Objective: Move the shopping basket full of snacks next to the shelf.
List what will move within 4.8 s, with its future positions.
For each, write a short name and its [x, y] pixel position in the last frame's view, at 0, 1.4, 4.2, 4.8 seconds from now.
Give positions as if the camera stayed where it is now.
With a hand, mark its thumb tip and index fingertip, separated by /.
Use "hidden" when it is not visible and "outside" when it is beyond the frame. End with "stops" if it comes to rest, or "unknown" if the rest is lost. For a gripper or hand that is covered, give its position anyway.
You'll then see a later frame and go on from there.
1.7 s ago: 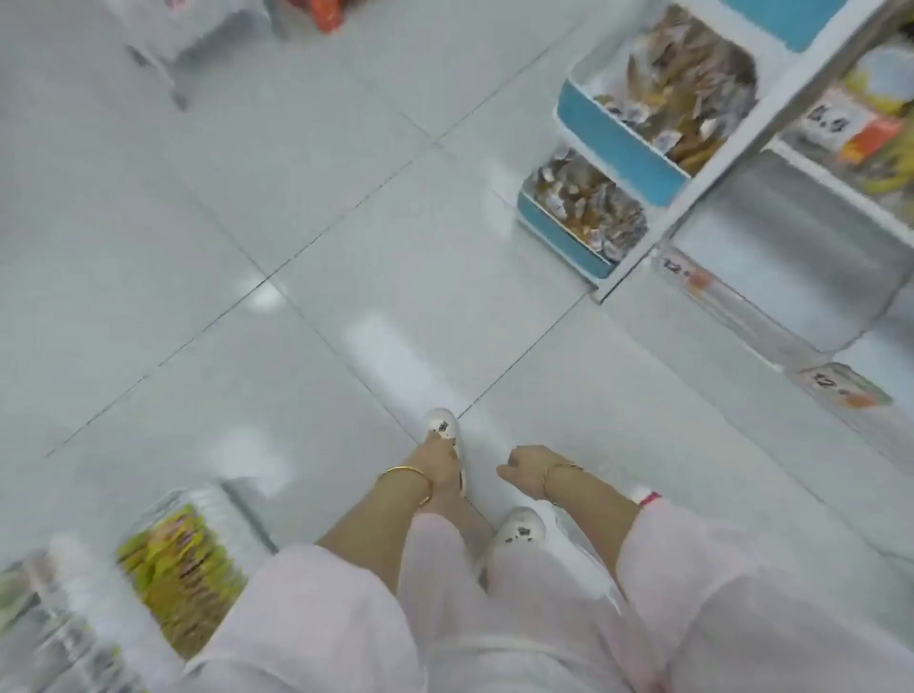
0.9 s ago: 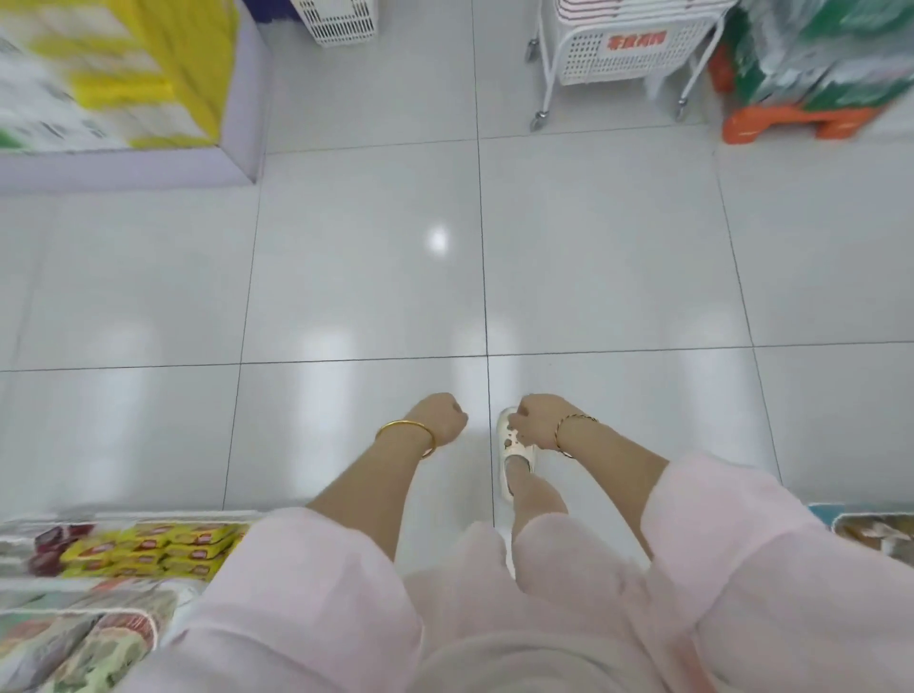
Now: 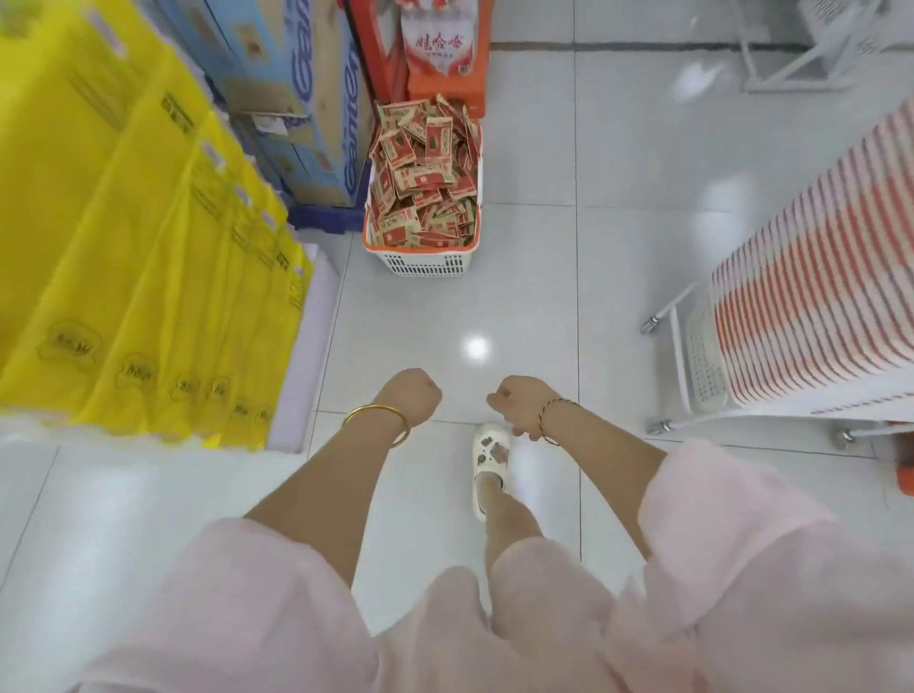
white shopping basket with orange handles: [423, 193] [450, 273] outside outside
left hand: [424, 396]/[427, 407] [369, 181]/[371, 190] unknown
right hand: [495, 398]/[506, 413] [478, 171]/[478, 180] outside outside

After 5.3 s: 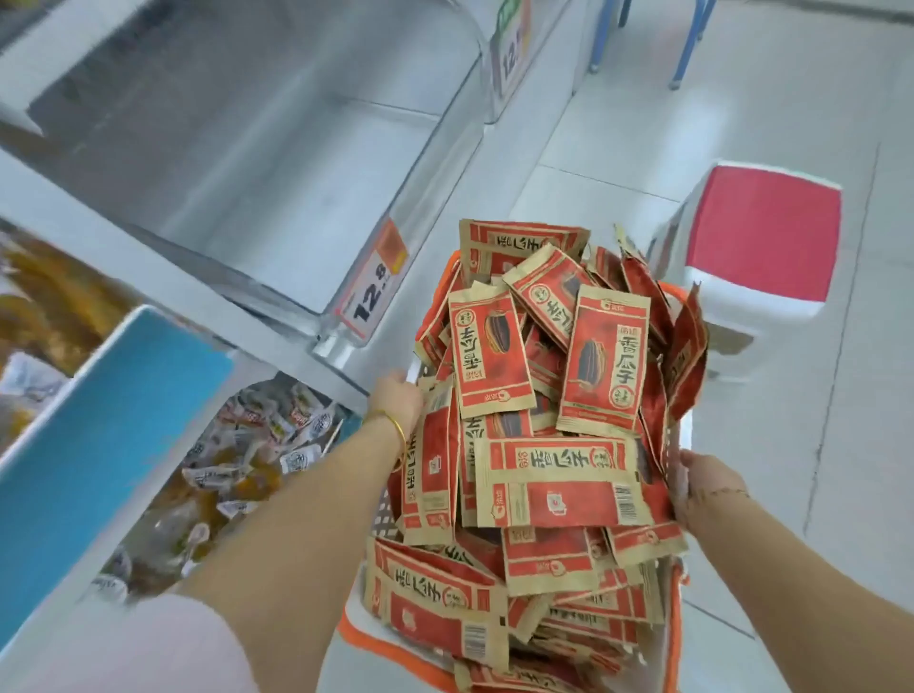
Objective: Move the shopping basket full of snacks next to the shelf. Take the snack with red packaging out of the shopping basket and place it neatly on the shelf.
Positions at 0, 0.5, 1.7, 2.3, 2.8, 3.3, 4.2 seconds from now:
white shopping basket with orange handles: [528, 472] [508, 408] [506, 385] stops
red sunflower seed packet: [604, 360] [604, 360] [604, 360] [604, 360] [604, 360] [574, 289] [579, 224]
left hand: [405, 388]/[410, 377] [412, 325]/[415, 325] [637, 207]/[608, 202] [530, 186]/[521, 192] [514, 304]/[519, 312] [548, 295]/[518, 304] [550, 246]/[535, 256]
right hand: [664, 451]/[666, 457] [611, 390]/[612, 390] [743, 115]/[695, 123] [559, 136]/[530, 151] [523, 264]/[511, 279] [558, 277]/[529, 278] [538, 200]/[510, 208]

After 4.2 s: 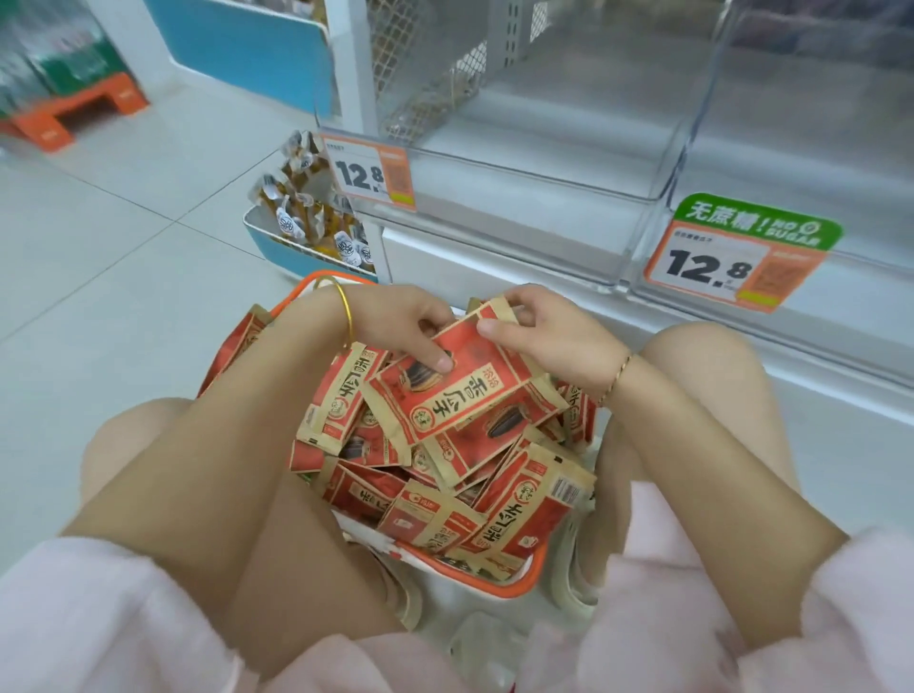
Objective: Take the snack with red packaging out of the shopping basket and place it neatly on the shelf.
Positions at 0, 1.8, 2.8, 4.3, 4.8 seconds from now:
red sunflower seed packet: [450, 374] [469, 36] outside stops
red sunflower seed packet: [468, 344] [468, 344] [445, 341] hidden [462, 55]
left hand: [452, 368]/[449, 360] [468, 87]/[463, 120] [435, 291]/[434, 288] [436, 130]/[449, 121] [441, 123]/[448, 118]
right hand: [474, 317]/[483, 304] [482, 56]/[507, 34] [470, 374]/[451, 310] unknown

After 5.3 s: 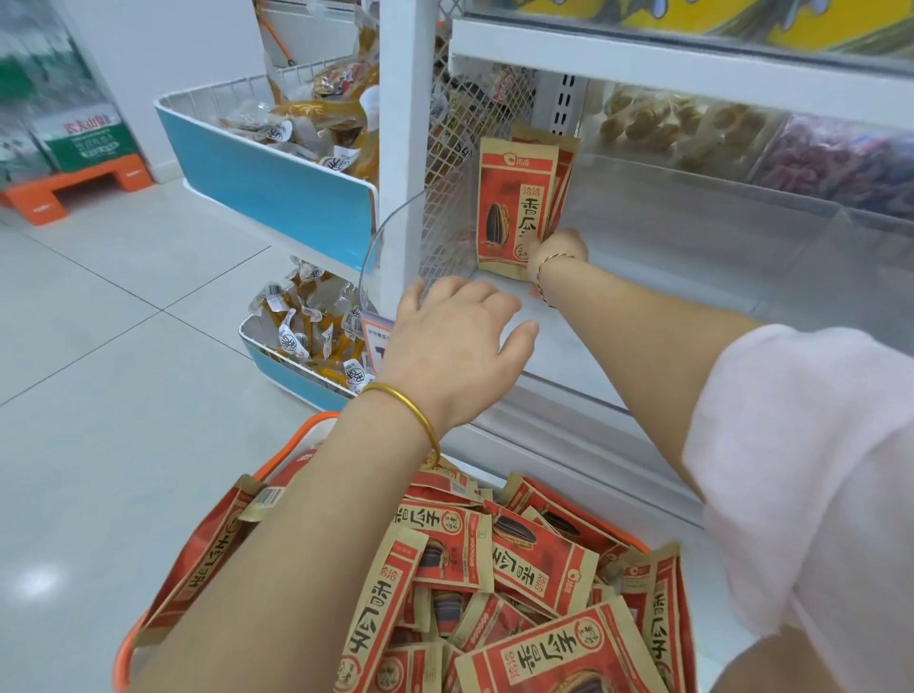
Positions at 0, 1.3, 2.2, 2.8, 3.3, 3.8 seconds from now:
red sunflower seed packet: [514, 209] [530, 220] [530, 220] [530, 220] hidden hidden
red sunflower seed packet: [378, 614] [378, 614] [417, 635] [571, 261] [520, 216] [516, 215]
left hand: [532, 315]/[523, 298] [405, 481]/[391, 474] [432, 556]/[462, 469] [428, 277]/[449, 255] [485, 295]/[479, 259] [489, 291]/[485, 258]
right hand: [528, 237]/[528, 244] [456, 556]/[461, 552] [466, 571]/[428, 567] [578, 268]/[575, 278] [520, 232]/[555, 200] [507, 237]/[560, 223]

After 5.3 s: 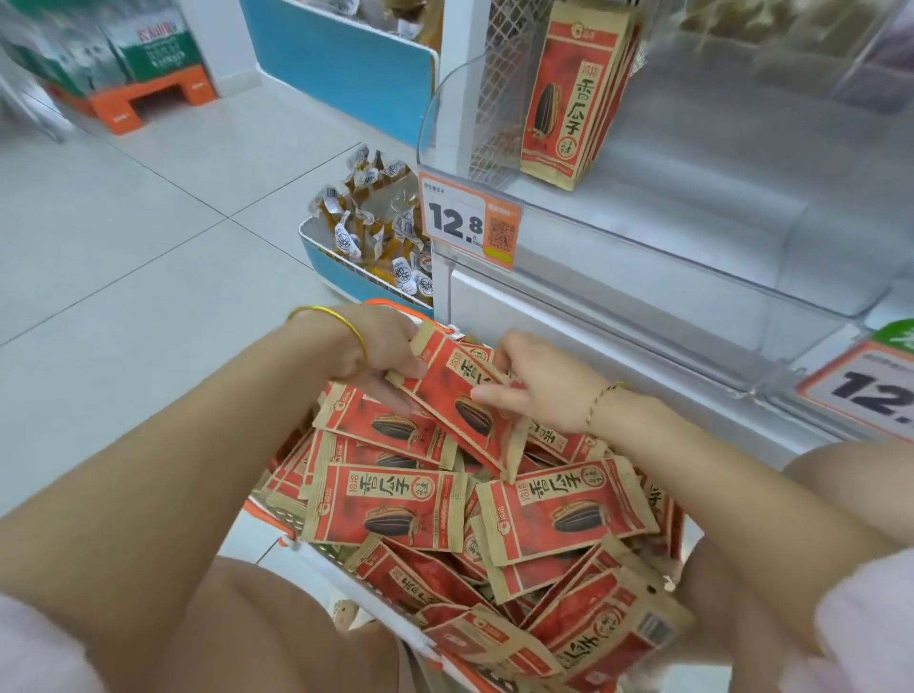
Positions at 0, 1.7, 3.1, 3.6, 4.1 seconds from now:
red sunflower seed packet: [460, 397] [563, 98] [574, 113] stops
red sunflower seed packet: [560, 440] [560, 440] [489, 421] [515, 321] [556, 167]
left hand: [419, 369]/[419, 362] [537, 168]/[523, 161] [501, 394]/[485, 391] unknown
right hand: [466, 393]/[497, 363] [568, 122]/[600, 104] [523, 460]/[509, 373] [576, 336]/[562, 391] [593, 127]/[573, 175]

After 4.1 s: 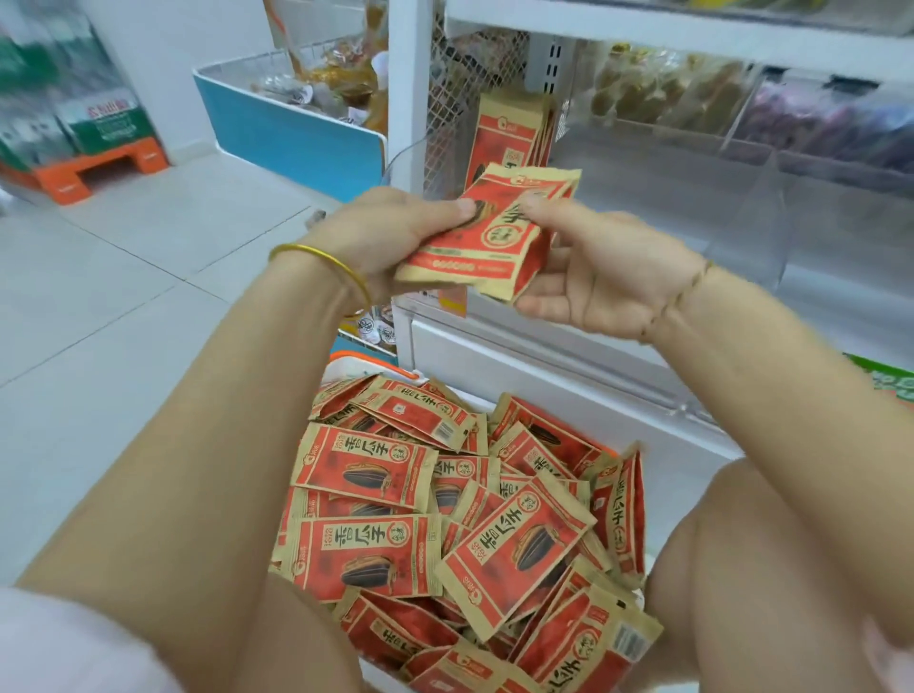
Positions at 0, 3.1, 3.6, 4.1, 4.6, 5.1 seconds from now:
red sunflower seed packet: [493, 231] [479, 176] [479, 176] [479, 176] [479, 176] hidden
red sunflower seed packet: [516, 552] [516, 552] [510, 512] [526, 407] [507, 176] [478, 179]
left hand: [484, 207]/[468, 241] [506, 483]/[488, 484] [508, 507]/[486, 500] [542, 355]/[540, 343] [462, 202]/[446, 172] [470, 202]/[450, 179]

